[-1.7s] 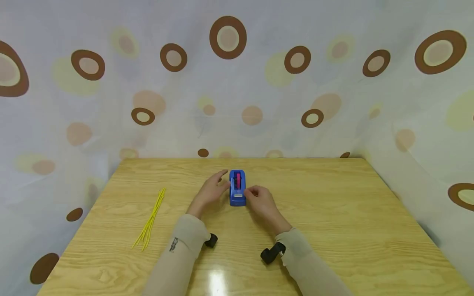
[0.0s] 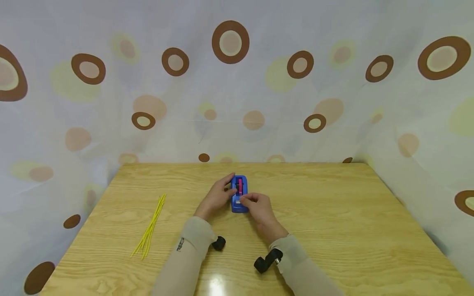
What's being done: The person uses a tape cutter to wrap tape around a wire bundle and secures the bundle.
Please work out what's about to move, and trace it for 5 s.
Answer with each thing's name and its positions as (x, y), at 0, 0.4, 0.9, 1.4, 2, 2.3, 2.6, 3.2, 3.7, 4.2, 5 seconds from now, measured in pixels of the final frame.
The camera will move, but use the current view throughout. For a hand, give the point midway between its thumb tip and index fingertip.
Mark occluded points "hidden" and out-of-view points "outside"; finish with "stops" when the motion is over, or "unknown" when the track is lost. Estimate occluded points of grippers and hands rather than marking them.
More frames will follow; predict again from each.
clear tape strip: (240, 197) (241, 197) (241, 199) (241, 202) (242, 207) (243, 209) (243, 212) (242, 216) stops
right hand: (246, 196) (247, 195) (247, 201) (247, 207) (248, 214) (250, 217) (250, 221) (248, 229) stops

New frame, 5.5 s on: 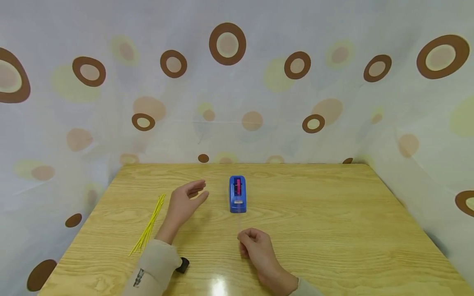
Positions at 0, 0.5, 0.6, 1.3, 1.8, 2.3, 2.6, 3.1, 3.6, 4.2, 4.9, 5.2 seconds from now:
left hand: (214, 186) (204, 187) (202, 187) (183, 191) (168, 194) (162, 200) (162, 205) (163, 212) (163, 215) stops

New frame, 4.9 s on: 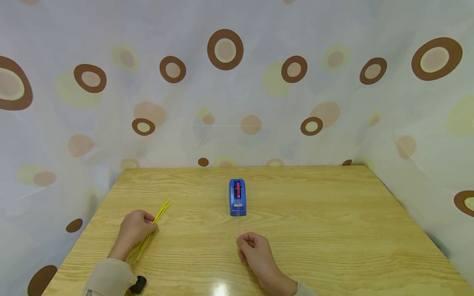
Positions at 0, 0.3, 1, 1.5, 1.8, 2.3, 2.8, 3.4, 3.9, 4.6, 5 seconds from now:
yellow wire bundle: (151, 229) (151, 228) (150, 226) (147, 223) (148, 222) (151, 220) (155, 219) (155, 218) (162, 217) (170, 217) (175, 216)
left hand: (164, 222) (163, 221) (162, 219) (162, 216) (162, 214) (163, 213) (165, 213) (166, 212) (171, 212) (178, 212) (183, 211)

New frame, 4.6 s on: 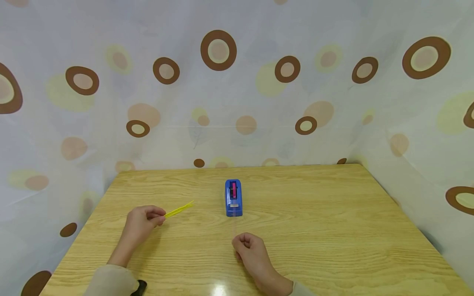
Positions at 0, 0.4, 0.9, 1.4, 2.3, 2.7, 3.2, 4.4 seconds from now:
yellow wire bundle: (162, 217) (168, 217) (174, 218) (180, 221) (195, 224) (200, 224) (204, 226) (219, 227)
left hand: (174, 214) (179, 213) (185, 215) (192, 217) (205, 221) (210, 221) (214, 222) (228, 224)

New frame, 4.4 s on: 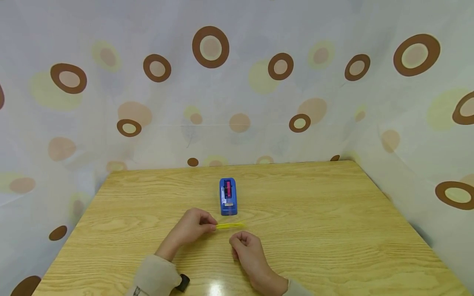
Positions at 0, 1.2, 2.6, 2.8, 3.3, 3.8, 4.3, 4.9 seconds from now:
yellow wire bundle: (213, 227) (226, 231) (227, 237) (227, 237) (227, 235) stops
left hand: (223, 223) (235, 227) (233, 234) (233, 234) (232, 233) (233, 233) stops

